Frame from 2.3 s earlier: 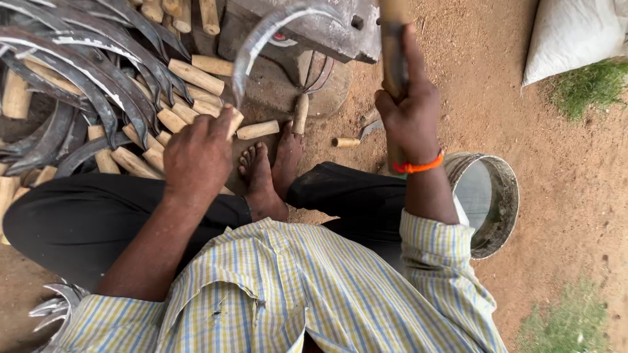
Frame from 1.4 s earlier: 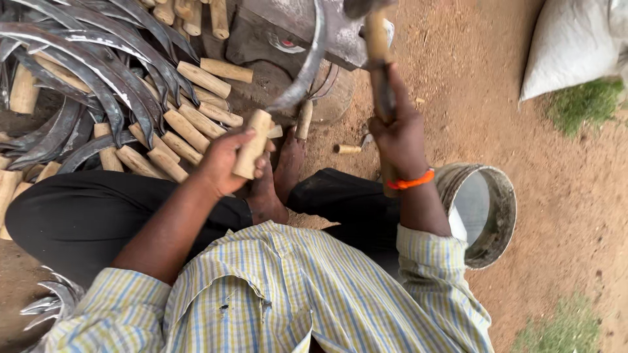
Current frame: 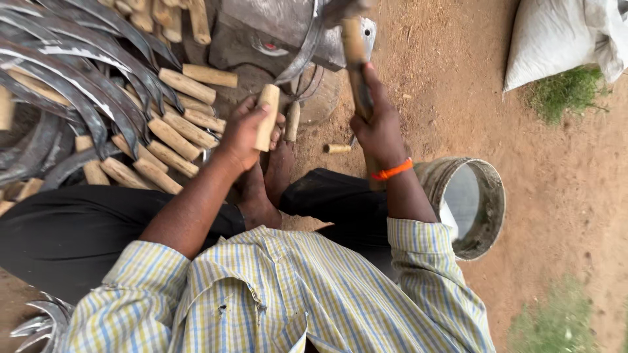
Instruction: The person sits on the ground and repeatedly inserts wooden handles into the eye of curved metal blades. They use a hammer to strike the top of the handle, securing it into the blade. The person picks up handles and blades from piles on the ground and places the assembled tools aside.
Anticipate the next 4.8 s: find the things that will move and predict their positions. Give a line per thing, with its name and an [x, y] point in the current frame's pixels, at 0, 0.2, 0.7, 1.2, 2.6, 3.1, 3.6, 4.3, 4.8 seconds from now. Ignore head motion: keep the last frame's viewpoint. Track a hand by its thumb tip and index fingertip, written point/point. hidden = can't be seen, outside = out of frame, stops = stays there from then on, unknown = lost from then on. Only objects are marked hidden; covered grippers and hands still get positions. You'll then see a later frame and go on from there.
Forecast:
hammer with wooden handle: [359, 78] [354, 87] [345, 88] [352, 77] [335, 99] stops
curved sickle with wooden handle: [297, 67] [296, 55] [294, 53] [252, 71] outside hidden hidden hidden hidden
curved sickle with wooden handle: hidden hidden hidden hidden hidden hidden hidden [75, 156] [149, 72]
left hand: [271, 108]/[275, 98] [284, 120]/[272, 88] [280, 121]/[268, 89] [223, 133]/[231, 113] outside unknown
right hand: [359, 120]/[372, 68] [353, 131]/[367, 83] [340, 131]/[358, 83] [348, 108]/[356, 52] [368, 134]/[370, 109] unknown

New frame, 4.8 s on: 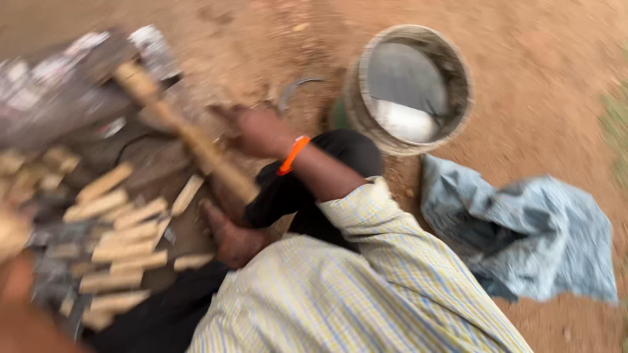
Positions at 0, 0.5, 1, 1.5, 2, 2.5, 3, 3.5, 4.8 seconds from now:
hammer with wooden handle: [167, 118] [167, 118] [177, 114] [242, 21] [173, 65] [188, 54] [174, 75] [189, 91] [193, 97]
curved sickle with wooden handle: [12, 233] [71, 117] [125, 117] [157, 117] [168, 109] [163, 104] [139, 113] [74, 164] [120, 139]
left hand: [1, 200]/[8, 190] [50, 74]/[45, 66] outside [141, 55]/[125, 50] [166, 61]/[150, 52] [158, 64]/[143, 54] [136, 62]/[118, 47] [73, 94]/[20, 48] [161, 195]/[134, 184]
right hand: [228, 146]/[213, 104] [208, 127]/[191, 85] [198, 138]/[182, 85] [268, 92]/outside [236, 106]/[172, 18] [223, 97]/[176, 8] [212, 126]/[160, 55] [216, 125]/[172, 72] [218, 115]/[183, 58]

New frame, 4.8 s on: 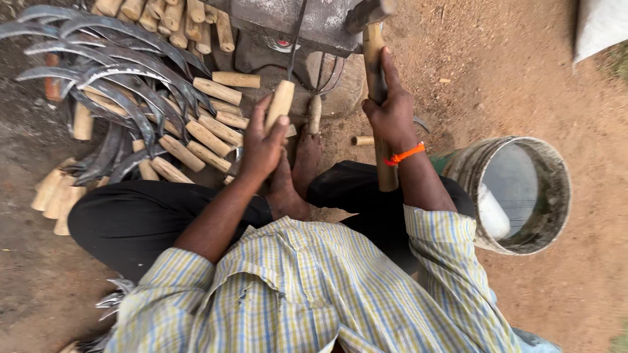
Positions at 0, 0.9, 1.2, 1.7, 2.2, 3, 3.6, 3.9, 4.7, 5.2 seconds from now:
hammer with wooden handle: [376, 78] [403, 41] [378, 55] [467, 22] [421, 28] [459, 14] [375, 54] [415, 28] [425, 23] [379, 35]
curved sickle with wooden handle: [291, 64] [275, 70] [278, 58] [308, 45] [311, 40] [320, 35] [322, 31] [322, 32] [302, 41] [292, 44]
left hand: [281, 123]/[268, 100] [250, 148]/[250, 121] [246, 132]/[251, 100] [269, 109]/[274, 82] [277, 102]/[281, 74] [286, 94]/[291, 63] [288, 88]/[293, 60] [288, 86]/[294, 59] [270, 108]/[273, 79] [265, 112]/[265, 85]
right hand: [366, 101]/[388, 47] [380, 56]/outside [374, 91]/[393, 31] [410, 66]/[468, 21] [400, 63]/outside [417, 69]/[476, 17] [389, 78]/[403, 21] [383, 75]/[412, 13] [401, 70]/[437, 11] [377, 66]/[379, 1]

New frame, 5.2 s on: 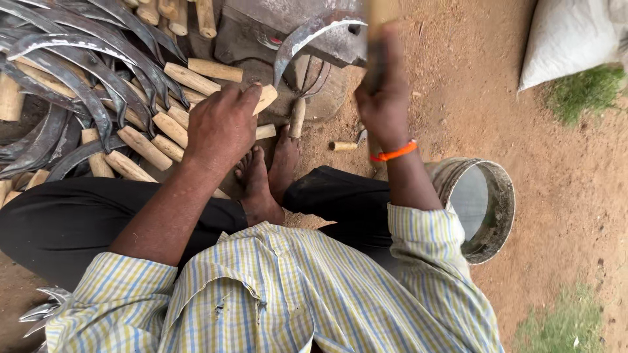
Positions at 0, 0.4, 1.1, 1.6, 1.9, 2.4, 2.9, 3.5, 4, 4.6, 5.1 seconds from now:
hammer with wooden handle: [378, 54] [378, 57] [406, 49] [366, 67] [362, 73] [409, 55] [370, 50] [432, 43] [412, 48] [350, 59] [367, 52]
curved sickle with wooden handle: [289, 47] [280, 53] [249, 57] [238, 54] [224, 53] [288, 22] [291, 18] [292, 29] [291, 31] [289, 41] [286, 45]
left hand: [251, 115]/[254, 86] [242, 123]/[244, 95] [219, 138]/[217, 102] [211, 147]/[204, 109] [197, 151]/[192, 113] [272, 63]/[272, 56] [278, 58]/[274, 46] [276, 72]/[269, 55] [273, 76]/[267, 55] [265, 84]/[261, 63] [257, 87]/[255, 67]
right hand: [371, 82]/[384, 21] [378, 85]/[395, 30] [387, 71]/[425, 9] [375, 92]/[386, 31] [368, 101]/[386, 47] [395, 95]/[433, 40] [365, 87]/[387, 23] [390, 75]/[452, 37] [375, 66]/[419, 16] [352, 78]/[366, 5] [364, 84]/[381, 14]

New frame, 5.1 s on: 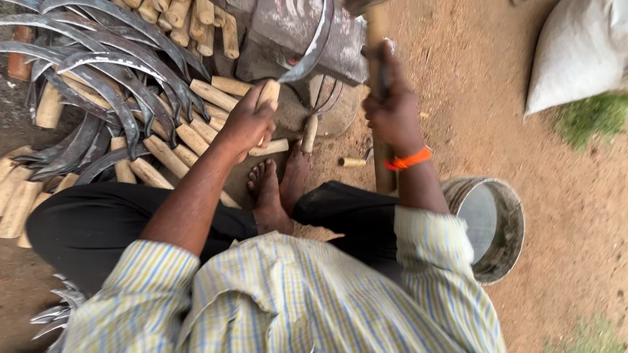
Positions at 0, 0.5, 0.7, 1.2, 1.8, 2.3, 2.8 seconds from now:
hammer with wooden handle: [379, 74] [376, 68] [380, 67] [360, 104] [409, 82] [353, 89] [569, 12]
curved sickle with wooden handle: [303, 67] [297, 74] [296, 78] [303, 63] [276, 72] [282, 67] [264, 66]
left hand: [275, 104]/[273, 86] [263, 110]/[258, 91] [257, 115]/[254, 96] [281, 129]/[274, 95] [234, 124]/[254, 106] [240, 115]/[261, 99] [266, 133]/[247, 102]
right hand: [375, 103]/[392, 40] [365, 102]/[384, 46] [368, 94]/[391, 41] [354, 136]/[367, 91] [384, 110]/[422, 69] [358, 109]/[363, 58] [485, 30]/outside

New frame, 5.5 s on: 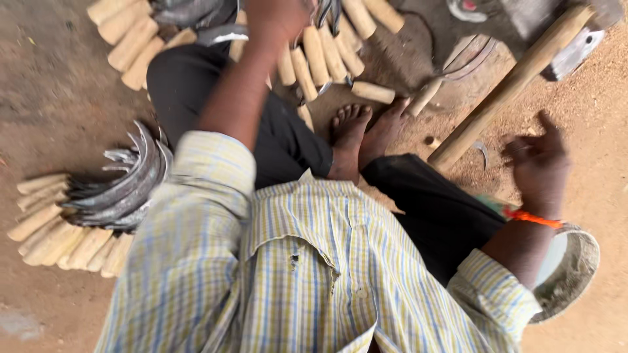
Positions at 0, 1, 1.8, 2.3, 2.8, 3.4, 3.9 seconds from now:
hammer with wooden handle: [520, 76] [520, 76] [533, 73] [526, 85] outside outside outside
curved sickle with wooden handle: hidden outside outside [451, 20] outside [494, 2] [491, 13]
right hand: [505, 139]/[538, 113] [460, 146]/[488, 119] [482, 91]/[517, 64] [468, 99]/[495, 67] outside outside [597, 129]/outside

